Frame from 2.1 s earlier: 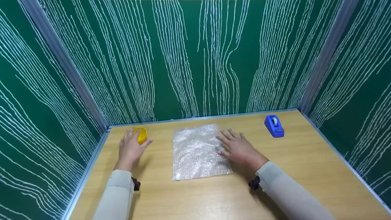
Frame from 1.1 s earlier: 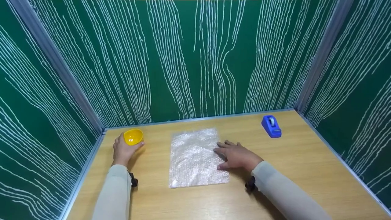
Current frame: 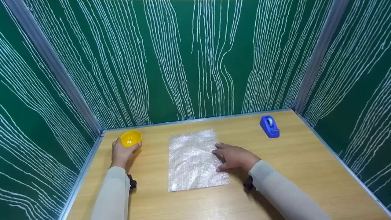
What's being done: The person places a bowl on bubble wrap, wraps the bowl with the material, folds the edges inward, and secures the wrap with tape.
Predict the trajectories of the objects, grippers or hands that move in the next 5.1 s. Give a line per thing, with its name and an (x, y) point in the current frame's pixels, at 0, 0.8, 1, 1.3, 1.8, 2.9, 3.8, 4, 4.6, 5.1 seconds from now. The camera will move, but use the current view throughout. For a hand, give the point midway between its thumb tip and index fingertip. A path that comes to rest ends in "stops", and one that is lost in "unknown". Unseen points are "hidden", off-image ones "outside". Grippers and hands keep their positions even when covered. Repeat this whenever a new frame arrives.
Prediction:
yellow plastic bowl: (131, 139) (132, 141) (133, 142) (135, 143) (141, 139) (176, 142) (194, 151) stops
left hand: (137, 139) (139, 142) (140, 143) (142, 143) (148, 139) (184, 142) (201, 150) (203, 151) stops

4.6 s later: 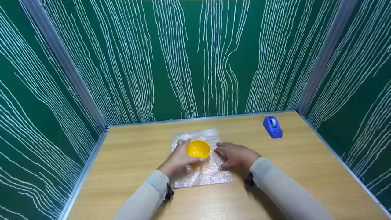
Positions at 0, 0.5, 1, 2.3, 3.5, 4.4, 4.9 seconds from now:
right hand: (223, 159) (223, 159) (225, 158) (234, 176) (233, 166) (224, 156) (217, 149)

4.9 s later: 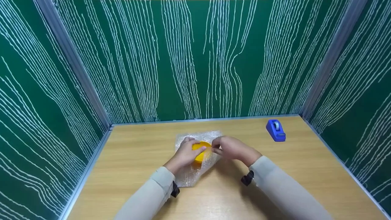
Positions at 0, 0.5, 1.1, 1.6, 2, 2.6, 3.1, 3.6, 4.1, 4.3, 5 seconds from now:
right hand: (220, 150) (216, 147) (214, 144) (214, 143) (222, 138) (227, 135) (227, 137) (227, 139) (227, 138) (227, 139) (226, 135)

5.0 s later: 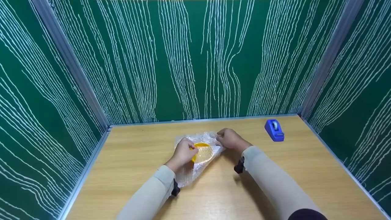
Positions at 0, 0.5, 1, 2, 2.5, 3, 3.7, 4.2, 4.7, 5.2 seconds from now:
clear bubble wrap sheet: (199, 157) (200, 156) (199, 156) (196, 158) (195, 159) (195, 160) (191, 159) stops
left hand: (204, 148) (204, 148) (205, 150) (205, 150) (205, 149) (205, 150) (192, 140) (180, 136) (182, 140) (184, 140)
right hand: (225, 135) (224, 128) (221, 130) (213, 144) (212, 151) (213, 157) stops

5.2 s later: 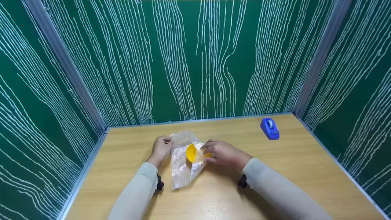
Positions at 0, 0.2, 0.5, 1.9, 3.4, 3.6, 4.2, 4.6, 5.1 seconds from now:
left hand: (181, 140) (181, 140) (182, 140) (204, 149) (204, 153) (203, 153) (189, 173) (186, 180) (185, 182)

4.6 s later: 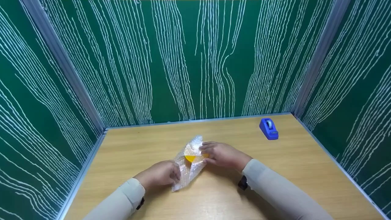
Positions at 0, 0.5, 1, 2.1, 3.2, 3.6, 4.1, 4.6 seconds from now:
clear bubble wrap sheet: (191, 163) (190, 163) (191, 163) (191, 162) (196, 157) stops
left hand: (185, 181) (185, 182) (185, 183) (188, 174) (202, 151) (205, 149) stops

